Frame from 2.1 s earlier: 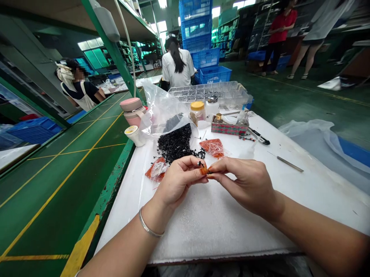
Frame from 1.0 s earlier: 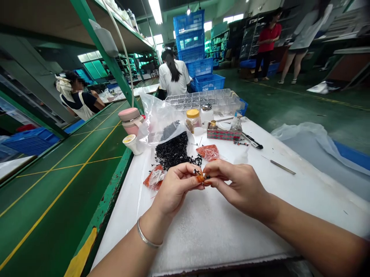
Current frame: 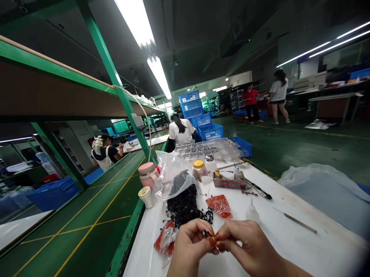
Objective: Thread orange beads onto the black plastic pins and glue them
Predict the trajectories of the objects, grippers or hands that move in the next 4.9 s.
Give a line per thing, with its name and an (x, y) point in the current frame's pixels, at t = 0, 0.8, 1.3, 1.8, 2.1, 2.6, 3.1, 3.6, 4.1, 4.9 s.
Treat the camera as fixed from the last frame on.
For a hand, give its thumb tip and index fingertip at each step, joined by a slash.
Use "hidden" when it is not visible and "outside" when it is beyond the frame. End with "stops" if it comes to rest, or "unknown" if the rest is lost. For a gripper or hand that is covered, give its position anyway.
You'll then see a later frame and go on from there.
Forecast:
left hand: (218, 239)/(212, 238) (213, 230)/(211, 230) (212, 230)/(210, 229) (211, 235)/(212, 233) (213, 234)/(211, 231) (212, 234)/(209, 231) (212, 233)/(209, 231) (212, 234)/(209, 231) (211, 236)/(211, 233) (211, 237)/(208, 234)
right hand: (220, 238)/(221, 248) (219, 232)/(212, 233) (214, 231)/(214, 229) (214, 240)/(212, 240) (214, 243)/(219, 248) (215, 236)/(212, 242) (220, 238)/(215, 248) (218, 237)/(215, 249) (219, 238)/(217, 249) (215, 242)/(215, 246)

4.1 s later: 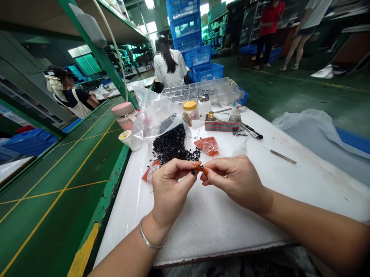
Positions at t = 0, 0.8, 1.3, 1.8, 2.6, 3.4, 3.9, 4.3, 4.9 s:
black plastic pin: (197, 170) (195, 173) (196, 175) (198, 176) (197, 172) (202, 167) (208, 170) (202, 167) (183, 170)
left hand: (198, 170)/(197, 167) (197, 171)/(194, 169) (200, 174)/(197, 172) (202, 176)/(200, 175) (202, 172)/(195, 169) (204, 169)/(203, 170) (205, 174)/(203, 171) (203, 166)/(202, 167) (181, 170)/(181, 171)
right hand: (205, 171)/(201, 180) (201, 175)/(200, 178) (205, 172)/(205, 189) (210, 173)/(209, 190) (208, 171)/(211, 187) (206, 168)/(209, 184) (207, 170)/(209, 184) (204, 167)/(201, 180) (201, 166)/(201, 175)

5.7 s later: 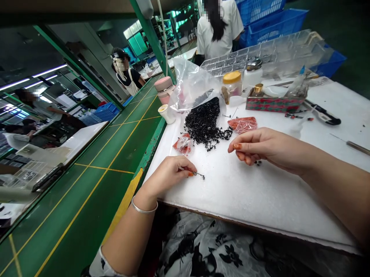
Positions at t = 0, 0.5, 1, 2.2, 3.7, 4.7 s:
black plastic pin: (200, 175) (200, 176) (198, 176) (197, 181) (191, 172) (195, 174)
small black ring bead: (203, 178) (203, 179) (201, 178) (198, 184) (195, 174) (195, 174)

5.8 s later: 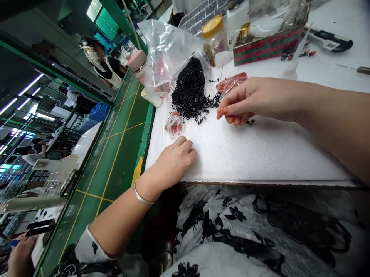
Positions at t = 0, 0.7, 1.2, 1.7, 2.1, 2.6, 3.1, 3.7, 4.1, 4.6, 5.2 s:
black plastic pin: hidden (181, 149) (182, 151) (132, 170) (118, 176) (126, 176) (132, 172) stops
small black ring bead: (189, 150) (189, 150) (189, 150) (189, 150) (189, 150) (189, 150) (137, 169) (135, 171) (135, 171) (134, 171) hidden
left hand: (193, 154)/(188, 162) (178, 151)/(182, 152) (179, 153)/(182, 154) (129, 172)/(133, 172) (116, 178)/(119, 178) (124, 177)/(127, 177) (131, 173)/(133, 173) (132, 175)/(134, 175) (134, 176)/(135, 176) (133, 176)/(135, 173) (133, 174)/(137, 172)
right hand: (218, 112)/(219, 119) (223, 107)/(223, 116) (215, 125)/(215, 131) (190, 147)/(192, 152) (141, 164)/(143, 167) (134, 165)/(135, 167) (150, 165)/(152, 169) stops

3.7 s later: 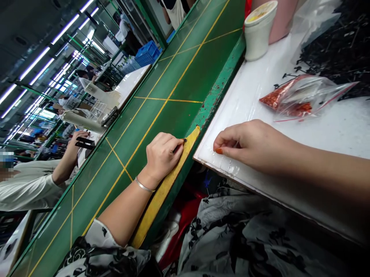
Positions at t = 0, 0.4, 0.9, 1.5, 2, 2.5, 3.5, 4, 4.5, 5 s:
left hand: (182, 144)/(183, 145) (183, 146)/(184, 147) (182, 146)/(185, 142) (183, 144)/(188, 143) (185, 144)/(189, 145) (181, 138)/(184, 134) unknown

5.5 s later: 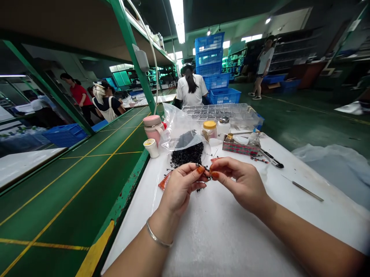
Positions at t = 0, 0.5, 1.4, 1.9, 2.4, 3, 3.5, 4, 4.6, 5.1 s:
black plastic pin: (208, 172) (209, 176) (208, 173) (208, 172) (205, 168) (164, 149) (163, 149) (165, 150) (169, 152) (187, 162)
left hand: (206, 168)/(205, 171) (214, 180)/(213, 184) (206, 174)/(209, 170) (205, 172)/(206, 171) (200, 169)/(199, 165) (162, 151)/(160, 149) (162, 150)/(159, 148) (164, 151)/(163, 149) (168, 153)/(166, 152) (188, 163)/(185, 160)
right hand: (212, 173)/(210, 170) (212, 171)/(206, 174) (212, 171)/(211, 171) (212, 171)/(211, 174) (213, 169)/(210, 169) (199, 184)/(195, 185) (176, 193)/(176, 196) (176, 196)/(177, 204) (176, 194)/(175, 199) (211, 210)/(212, 218)

